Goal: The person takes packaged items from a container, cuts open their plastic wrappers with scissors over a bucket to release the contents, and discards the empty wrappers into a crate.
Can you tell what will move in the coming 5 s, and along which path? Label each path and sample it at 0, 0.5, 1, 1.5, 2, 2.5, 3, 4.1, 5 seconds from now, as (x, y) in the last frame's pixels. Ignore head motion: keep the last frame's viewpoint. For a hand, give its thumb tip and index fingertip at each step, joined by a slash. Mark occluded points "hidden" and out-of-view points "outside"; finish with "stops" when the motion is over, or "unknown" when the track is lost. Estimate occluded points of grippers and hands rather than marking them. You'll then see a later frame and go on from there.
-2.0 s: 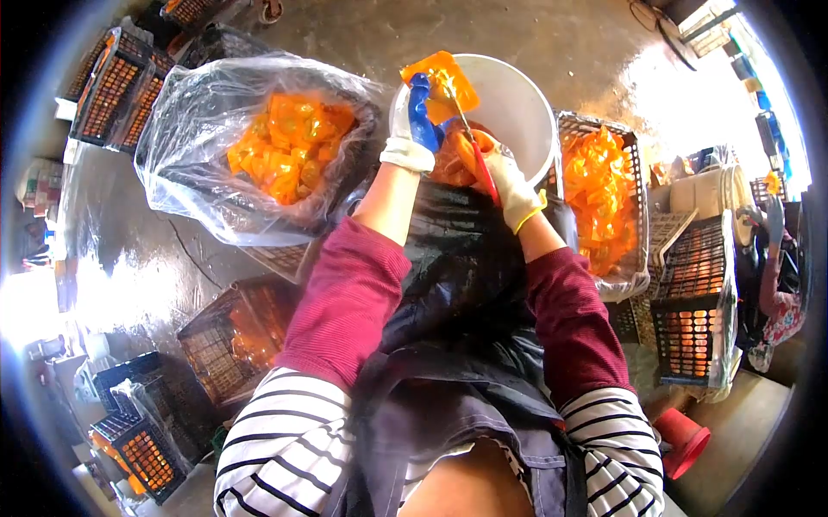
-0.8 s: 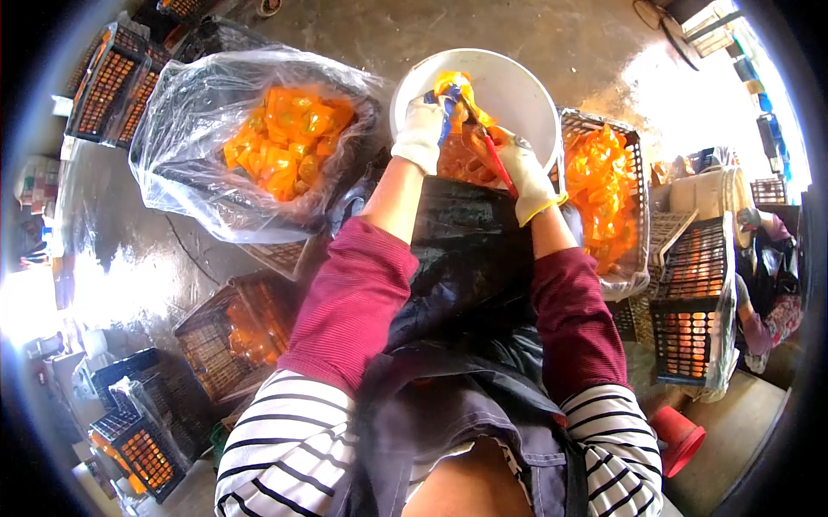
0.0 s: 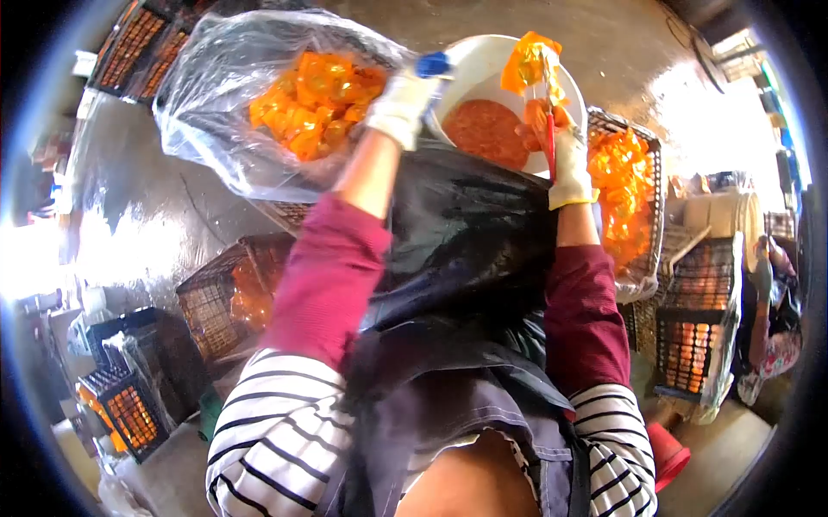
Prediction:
red-handled scissors: (550, 119) (558, 101) (599, 146) (633, 137) (640, 192) (642, 261) (647, 172) (524, 115) (529, 107)
orange plastic packet: (534, 65) (547, 48) hidden hidden hidden hidden hidden hidden hidden
orange plastic packet: hidden hidden hidden hidden hidden hidden (345, 55) (498, 60) (515, 58)
left hand: (443, 77)/(439, 69) (354, 95)/(343, 69) (349, 119)/(350, 95) (347, 124)/(345, 101) (334, 94)/(313, 71) (324, 79)/(322, 84) (320, 55)/(335, 48) (487, 44)/(486, 42) (494, 73)/(492, 67)
right hand: (549, 114)/(539, 108) (546, 89)/(528, 85) (629, 138)/(604, 110) (631, 145)/(633, 150) (593, 232)/(595, 227) (639, 244)/(650, 232) (649, 182)/(655, 156) (509, 110)/(505, 105) (514, 107)/(516, 100)

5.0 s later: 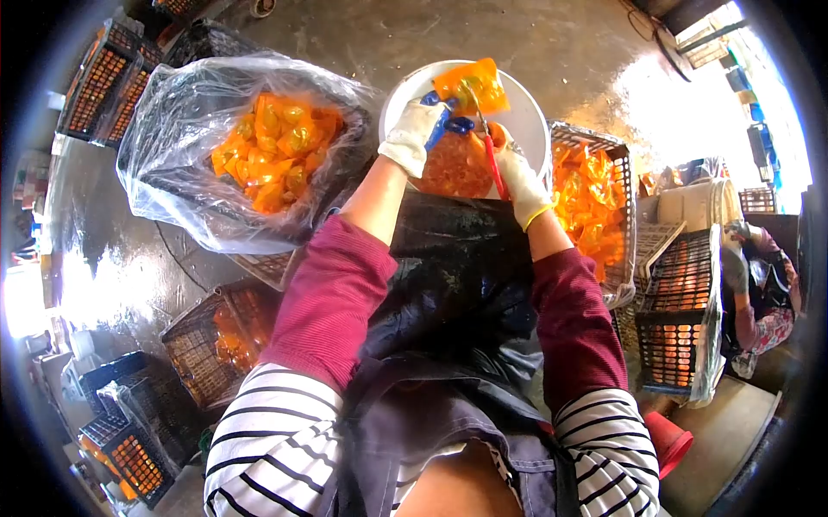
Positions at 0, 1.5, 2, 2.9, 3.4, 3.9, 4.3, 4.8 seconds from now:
red-handled scissors: (488, 138) (498, 138) (544, 168) (435, 217) (357, 188) (390, 185) (366, 153) (394, 205)
left hand: (450, 106)/(448, 98) (434, 76)/(447, 75) (345, 51)/(413, 31) (477, 123)/(463, 93) (451, 119)/(453, 106) (415, 101)/(417, 90) (422, 116)/(400, 89) (395, 85)/(421, 71)
right hand: (473, 142)/(474, 132) (497, 133)/(491, 125) (535, 153)/(525, 123) (415, 226)/(410, 183) (367, 198)/(355, 159) (387, 184)/(382, 157) (363, 177)/(361, 139) (380, 185)/(362, 151)

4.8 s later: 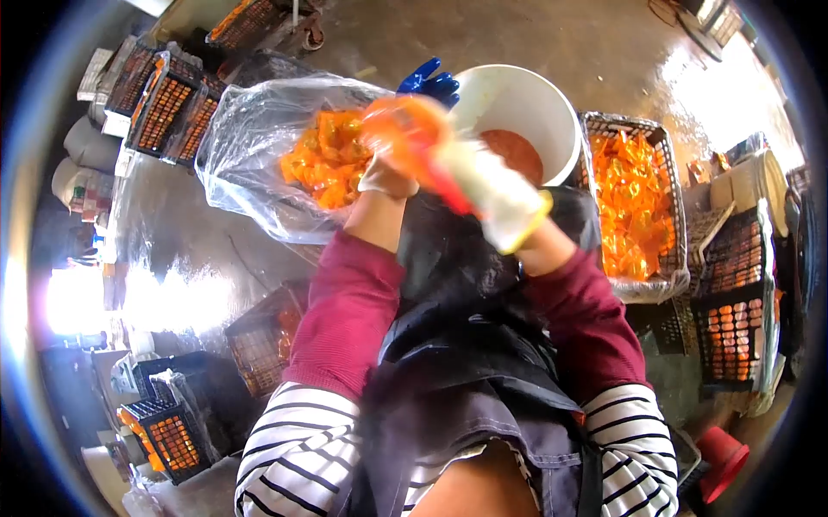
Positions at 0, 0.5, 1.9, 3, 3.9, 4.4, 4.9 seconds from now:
red-handled scissors: (414, 153) (530, 113) (505, 121) (525, 130) (508, 130) (504, 132) (499, 131)
orange plastic packet: hidden hidden hidden (387, 142) (438, 91) (460, 94) (465, 101)
left hand: (416, 78)/(438, 67) (377, 79)/(418, 58) (363, 138)/(356, 133) (383, 143)/(378, 136) (430, 92)/(430, 96) (454, 97)/(453, 97) (454, 113)/(452, 109)
right hand: (399, 134)/(388, 117) (525, 116)/(513, 107) (499, 118)/(493, 115) (522, 128)/(516, 123) (497, 133)/(507, 121) (493, 137)/(495, 128) (490, 136)/(496, 129)

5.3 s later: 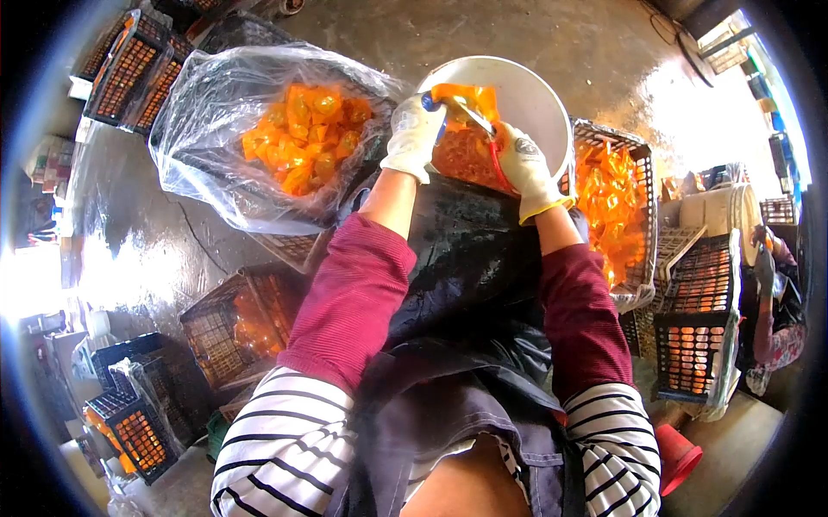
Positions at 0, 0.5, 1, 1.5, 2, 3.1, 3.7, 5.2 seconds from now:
red-handled scissors: (492, 136) (510, 124) (486, 131) (491, 137) (499, 136) (504, 136) (506, 127) (514, 143)
orange plastic packet: (466, 103) (488, 79) (456, 87) (446, 89) (450, 88) (453, 91) (474, 79) hidden
left hand: (445, 106)/(433, 103) (440, 80)/(443, 71) (449, 75)/(463, 75) (462, 94)/(451, 84) (454, 89)/(459, 84) (473, 103)/(467, 87) (471, 84)/(480, 81) (414, 63)/(414, 66)
right hand: (484, 136)/(493, 129) (496, 122)/(491, 122) (470, 130)/(470, 132) (483, 135)/(486, 130) (490, 136)/(499, 126) (508, 136)/(506, 119) (497, 132)/(498, 119) (504, 150)/(508, 135)

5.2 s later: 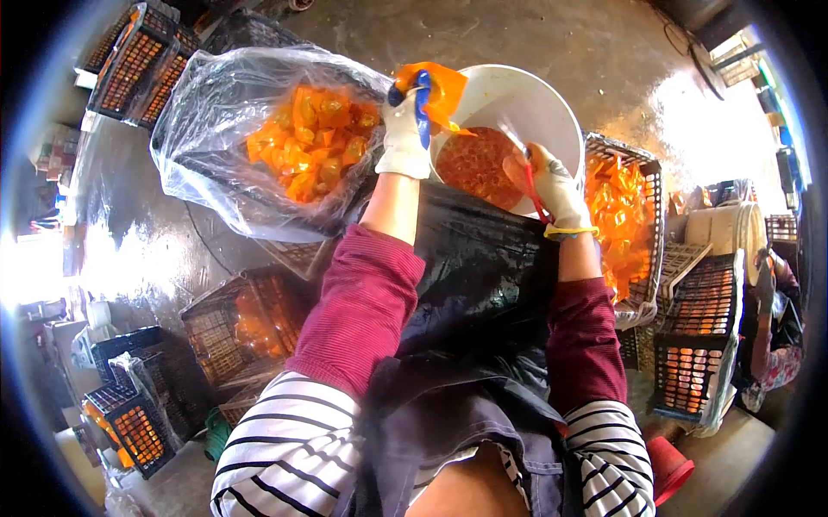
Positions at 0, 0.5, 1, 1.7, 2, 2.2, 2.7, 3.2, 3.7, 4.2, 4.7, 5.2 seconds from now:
red-handled scissors: (525, 160) (513, 154) (524, 151) (520, 150) (521, 153) (518, 153) (542, 143) (518, 136) (507, 155) (520, 146) (590, 180) (584, 171)
orange plastic packet: (436, 94) (478, 110) (470, 110) (486, 121) (490, 133) (490, 128) (506, 89) (504, 79) (483, 86) (494, 96) (640, 173) hidden
left hand: (426, 74)/(426, 76) (457, 80)/(466, 83) (463, 97)/(460, 92) (474, 111)/(467, 98) (477, 117)/(472, 108) (473, 113)/(468, 100) (414, 78)/(435, 67) (485, 90)/(491, 83) (476, 97)/(477, 94) (491, 129)/(492, 116) (416, 96)/(449, 80) (298, 124)/(316, 117)
right hand: (515, 167)/(520, 151) (499, 157)/(503, 147) (508, 149)/(516, 136) (508, 149)/(517, 143) (511, 151)/(517, 146) (509, 149)/(517, 145) (531, 134)/(521, 142) (506, 137)/(495, 136) (496, 158)/(498, 153) (514, 146)/(519, 139) (622, 166)/(594, 145) (599, 145)/(571, 134)

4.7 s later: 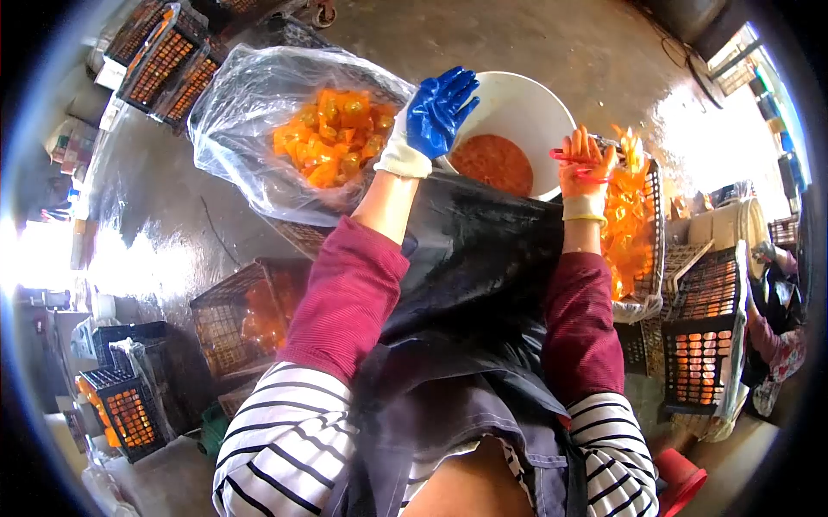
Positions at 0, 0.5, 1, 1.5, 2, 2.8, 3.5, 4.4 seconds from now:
red-handled scissors: (585, 163) (578, 154) (544, 121) (538, 121) (513, 154) (504, 144) stops
orange plastic packet: hidden hidden hidden (337, 114) (449, 85) (483, 95) (486, 90) (488, 115)
left hand: (431, 82)/(457, 72) (327, 113)/(342, 110) (369, 126)/(365, 100) (329, 105)/(339, 105) (433, 69)/(447, 68) (465, 79)/(472, 82) (480, 105)/(481, 97) (470, 111)/(463, 108)
right hand: (612, 148)/(585, 132) (589, 129)/(564, 123) (547, 98)/(529, 103) (536, 101)/(521, 106) (492, 150)/(490, 146) (487, 143)/(487, 138) (488, 138)/(490, 135) (495, 145)/(502, 140)

